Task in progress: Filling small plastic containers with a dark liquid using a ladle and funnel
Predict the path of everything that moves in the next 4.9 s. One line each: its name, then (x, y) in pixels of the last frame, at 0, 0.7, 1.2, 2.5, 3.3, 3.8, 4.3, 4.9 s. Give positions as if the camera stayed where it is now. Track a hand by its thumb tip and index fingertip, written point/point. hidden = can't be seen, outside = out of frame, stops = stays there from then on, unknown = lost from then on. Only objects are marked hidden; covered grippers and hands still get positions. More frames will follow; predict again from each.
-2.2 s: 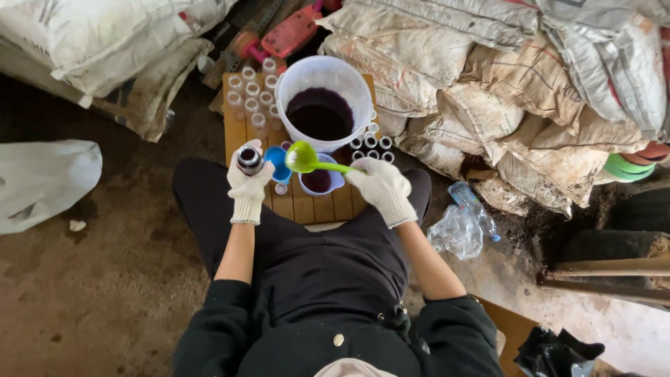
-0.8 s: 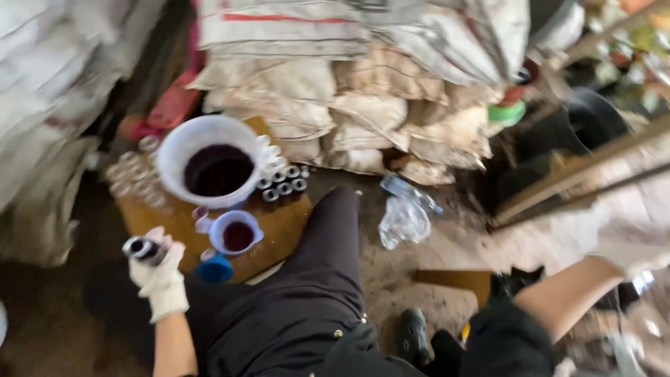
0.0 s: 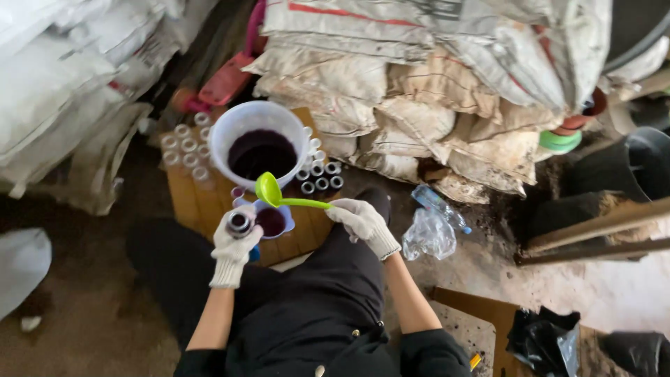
green plastic ladle: (287, 200) (253, 211) (212, 227) (212, 227) (212, 227) (212, 227) (212, 227) hidden
small bottle of dark liquid: (240, 224) (259, 215) (273, 215) (301, 184) (317, 215) (327, 216) (317, 216) (321, 200)
left hand: (260, 227)/(250, 217) (273, 219)/(261, 206) (291, 218)/(279, 202) (270, 219)/(310, 222) (327, 247)/(314, 231) (291, 222)/(306, 212) (314, 229)/(311, 195) (288, 231)/(279, 220)
right hand: (330, 213)/(330, 208) (297, 203)/(298, 191) (266, 209)/(275, 187) (269, 230)/(256, 184) (274, 234)/(272, 224) (276, 229)/(272, 213) (326, 236)/(321, 221) (319, 241)/(312, 220)

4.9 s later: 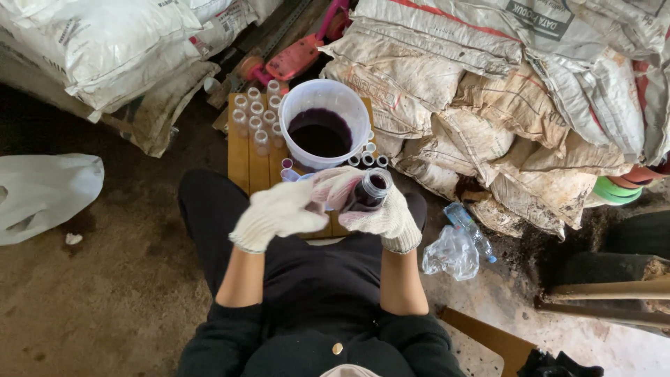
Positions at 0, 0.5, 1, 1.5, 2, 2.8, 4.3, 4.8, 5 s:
small bottle of dark liquid: (367, 194) (350, 189) (338, 149) (361, 162) (369, 175) (362, 184) (409, 191) (392, 156) (385, 164)
left hand: (332, 216)/(323, 204) (365, 212)/(377, 165) (348, 162)/(344, 138) (390, 192)/(392, 157) (384, 207)/(388, 175) (378, 207)/(373, 179) (353, 209)/(360, 215) (392, 179)/(389, 159) (389, 197)/(377, 164)
right hand: (357, 233)/(354, 212) (321, 228)/(316, 195) (311, 214)/(308, 192) (336, 210)/(342, 188) (359, 213)/(374, 196) (354, 229)/(353, 210) (414, 178)/(406, 173) (386, 158)/(373, 147) (370, 153)/(364, 141)

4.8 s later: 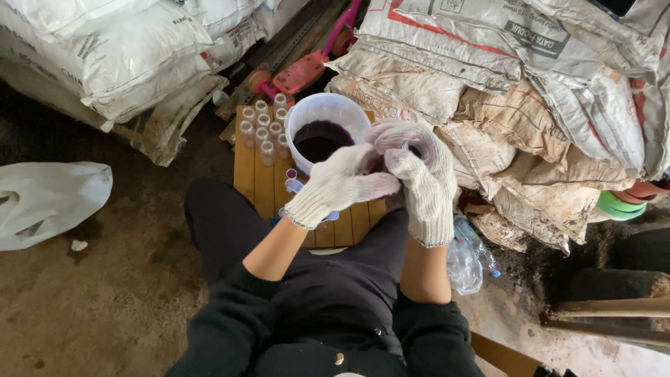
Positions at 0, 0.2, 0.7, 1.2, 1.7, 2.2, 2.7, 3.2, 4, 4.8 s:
small bottle of dark liquid: (396, 160) (390, 168) (376, 185) (386, 192) (381, 181) (373, 169) (367, 177) (363, 163) (360, 169) (368, 169)
left hand: (395, 184)/(392, 165) (393, 202)/(381, 171) (373, 223)/(376, 195) (379, 227)/(375, 196) (379, 210)/(367, 176) (344, 173)/(356, 182) (364, 207)/(363, 168) (356, 206)/(349, 174) (358, 211)/(357, 169) (359, 211)/(355, 163)
right hand: (391, 161)/(379, 151) (376, 157)/(370, 146) (352, 174)/(349, 158) (380, 184)/(371, 173) (359, 193)/(355, 171) (342, 209)/(340, 166) (369, 185)/(344, 137) (339, 201)/(331, 154) (360, 198)/(339, 146) (346, 191)/(341, 156)

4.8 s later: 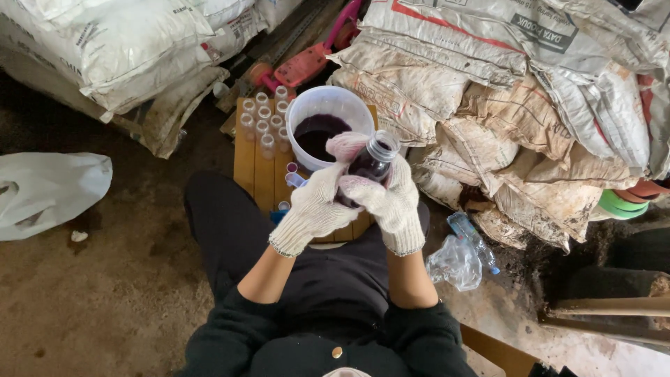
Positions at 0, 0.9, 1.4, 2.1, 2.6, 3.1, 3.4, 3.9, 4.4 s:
left hand: (359, 208)/(355, 159) (277, 155)/(293, 137) (367, 165)/(366, 127) (387, 172)/(388, 131) (373, 157)/(371, 116) (315, 139)/(335, 130) (342, 167)/(347, 145) (390, 195)/(397, 153) (382, 196)/(384, 151)
right hand: (347, 187)/(342, 152) (326, 171)/(335, 145) (332, 192)/(338, 158) (335, 212)/(335, 173) (343, 207)/(333, 182) (351, 167)/(344, 148) (351, 213)/(341, 184) (353, 210)/(347, 171) (345, 207)/(342, 164)

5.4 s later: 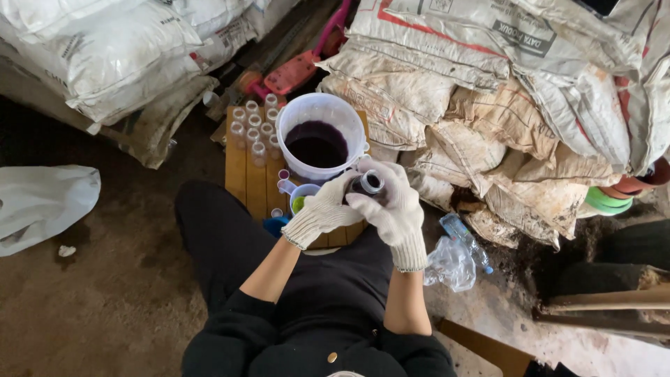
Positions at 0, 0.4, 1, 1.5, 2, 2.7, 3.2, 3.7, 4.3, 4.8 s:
small bottle of dark liquid: (364, 187) (378, 200) (380, 204) (377, 203) (381, 202) stops
lavender measuring cup: (305, 198) (305, 198) (315, 197) (314, 195) (322, 199) (322, 203) (323, 202) (322, 205) (325, 201) (318, 202)
left hand: (363, 212)/(366, 178) (355, 212)/(359, 194) (310, 199)/(306, 186) (308, 197)/(303, 187) (303, 190)/(297, 179) (303, 199)/(300, 188) (297, 198)/(297, 190) (298, 197)/(297, 188) (300, 196)/(291, 184) (279, 188)/(273, 181)
right hand: (345, 197)/(364, 161) (367, 200)/(379, 182) (369, 207)/(380, 199) (366, 208)/(381, 199) (369, 211)/(386, 197) (328, 225)/(326, 221) (332, 222)/(330, 218) (333, 221)/(330, 217) (323, 229)/(338, 210) (336, 225)/(336, 216)

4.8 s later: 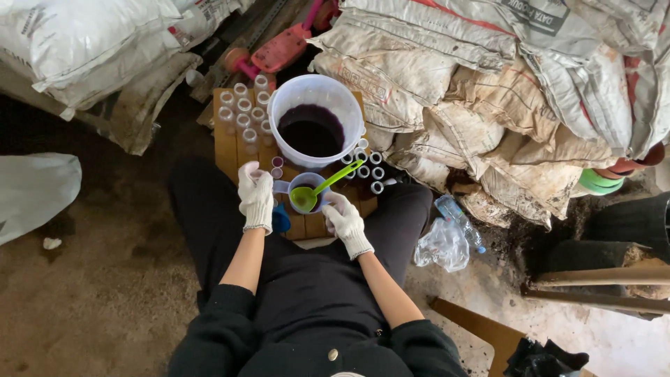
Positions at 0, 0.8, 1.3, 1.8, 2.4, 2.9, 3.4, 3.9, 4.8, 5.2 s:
green plastic ladle: (320, 187) (320, 187) (320, 187) (320, 187) (320, 187) (320, 187) (320, 187) (321, 180) (346, 183) (373, 116)
blue plastic funnel: (280, 219) (280, 219) (280, 219) (268, 219) (275, 176) (251, 156) stops
small empty clear bottle: (249, 139) (249, 139) (249, 139) (249, 139) (249, 155) (250, 173) hidden hidden hidden hidden
lavender measuring cup: (308, 193) (301, 188) (301, 188) (301, 188) (301, 188) (301, 188) (301, 188) (309, 185) (321, 194) (320, 141)
left hand: (265, 171)/(259, 164) (301, 184)/(293, 181) (284, 179)/(279, 178) (268, 146)/(245, 138) (263, 160)/(254, 158) (262, 172)/(260, 167) (264, 178)/(263, 171) (298, 191)/(296, 181) (297, 182)/(290, 189) (292, 116)/(285, 120)
right hand: (325, 211)/(326, 201) (339, 197)/(343, 192) (279, 220)/(284, 213) (283, 213)/(288, 213) (298, 185)/(301, 192) (276, 166)/(278, 171) (301, 171)/(306, 169) (352, 161)/(368, 155) (393, 170)/(385, 173) (442, 133)/(429, 134)

